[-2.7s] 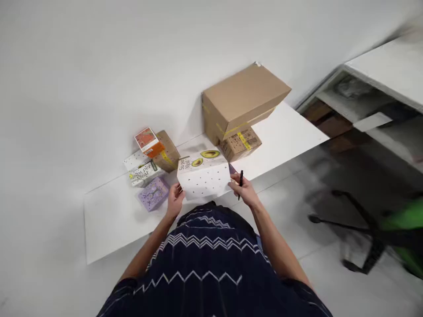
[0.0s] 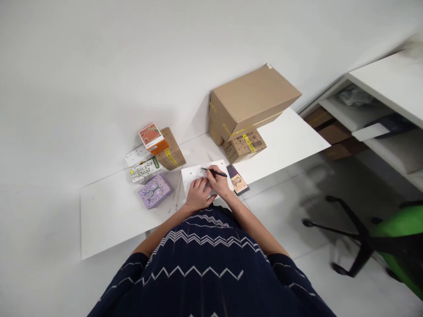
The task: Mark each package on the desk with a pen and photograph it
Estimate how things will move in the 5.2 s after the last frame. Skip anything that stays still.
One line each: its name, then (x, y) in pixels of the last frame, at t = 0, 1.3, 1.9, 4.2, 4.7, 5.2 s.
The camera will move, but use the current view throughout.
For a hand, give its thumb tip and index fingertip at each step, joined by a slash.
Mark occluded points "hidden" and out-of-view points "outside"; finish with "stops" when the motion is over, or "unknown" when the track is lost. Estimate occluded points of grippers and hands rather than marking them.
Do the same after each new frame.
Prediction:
black pen: (215, 172) (219, 186) (222, 187) stops
smartphone in illustrated purple case: (237, 180) (237, 180) (230, 181) (195, 193) (198, 190) (208, 186)
left hand: (215, 195)/(213, 184) (204, 191)/(203, 181) (206, 188)/(205, 180) unknown
right hand: (208, 171)/(207, 172) (223, 182)/(217, 173) (231, 186)/(238, 177) (206, 180)/(192, 185) (208, 178)/(190, 182) (218, 177)/(200, 180)

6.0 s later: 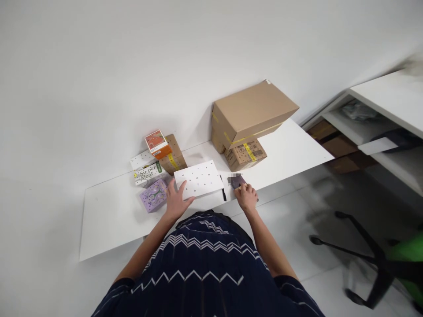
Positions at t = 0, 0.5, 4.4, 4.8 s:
white dotted box with avocado print: (199, 180) (208, 173) (201, 145) (201, 145)
large plain cardboard box with yellow tape: (254, 113) (254, 113) (197, 176) (200, 179)
left hand: (193, 197)/(186, 182) (199, 192)/(193, 177) (170, 176)/(170, 173) unknown
right hand: (237, 190)/(241, 184) (228, 187)/(226, 180) (228, 189)/(227, 188) unknown

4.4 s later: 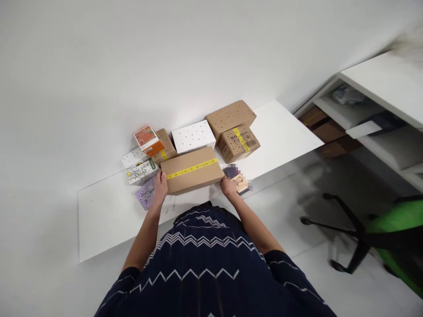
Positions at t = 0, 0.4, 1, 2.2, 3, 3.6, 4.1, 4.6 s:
black pen: hidden hidden (241, 178) (215, 170) (206, 175) (207, 175) (207, 175) (241, 176)
large plain cardboard box with yellow tape: (192, 171) (195, 174) (201, 181) (194, 177) stops

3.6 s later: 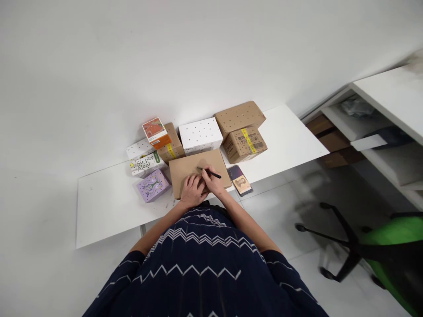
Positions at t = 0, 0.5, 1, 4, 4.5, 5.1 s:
black pen: (210, 173) (210, 173) (244, 176) hidden hidden hidden
smartphone in illustrated purple case: (240, 180) (240, 180) (240, 180) (205, 178) (205, 177) (212, 176)
left hand: (208, 192)/(206, 179) (208, 192)/(206, 179) (207, 193)/(206, 181) (189, 173)/(201, 180) unknown
right hand: (204, 171)/(203, 171) (204, 170)/(203, 171) (237, 169)/(235, 163) (211, 170)/(202, 173) (210, 170)/(197, 172) (219, 170)/(205, 171)

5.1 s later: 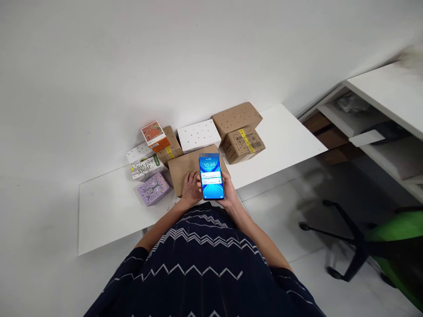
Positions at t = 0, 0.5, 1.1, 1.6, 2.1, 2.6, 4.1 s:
smartphone in illustrated purple case: (211, 177) (248, 177) (237, 176) stops
large plain cardboard box with yellow tape: (197, 171) (198, 171) (199, 171) (199, 170) (200, 172) (197, 181) (141, 189)
left hand: (204, 186)/(205, 177) (208, 187)/(206, 177) (208, 187)/(206, 177) (193, 182)/(188, 173) unknown
right hand: (218, 171)/(204, 172) (246, 183)/(248, 178) (234, 180)/(238, 173) (232, 170)/(228, 173) (224, 173)/(223, 171) (230, 188)/(226, 183) (232, 158)/(249, 145)

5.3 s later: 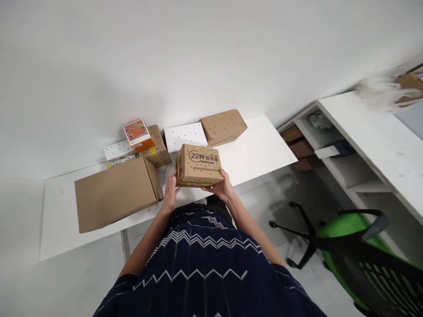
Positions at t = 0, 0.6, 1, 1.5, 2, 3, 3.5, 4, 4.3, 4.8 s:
black pen: (207, 177) (207, 177) (207, 177) (207, 177) (207, 177) (209, 176) (211, 177) (219, 167) (209, 169) (208, 167)
small printed cardboard box with yellow tape: (199, 166) (183, 170) (187, 174) stops
left hand: (174, 176)/(177, 169) (179, 180)/(171, 174) (182, 182)/(175, 172) (179, 186)/(175, 180) (176, 180)/(177, 178) (186, 176)/(173, 171) (188, 178)/(182, 170) (199, 183)/(200, 175) stops
right hand: (221, 167)/(209, 168) (205, 172)/(200, 174) (201, 177)/(198, 177) (208, 168)/(201, 171) (205, 176)/(203, 177) (206, 179)/(207, 179) (210, 178)/(206, 174) (211, 161)/(206, 162) (201, 166)/(201, 164) (202, 166)/(202, 166)

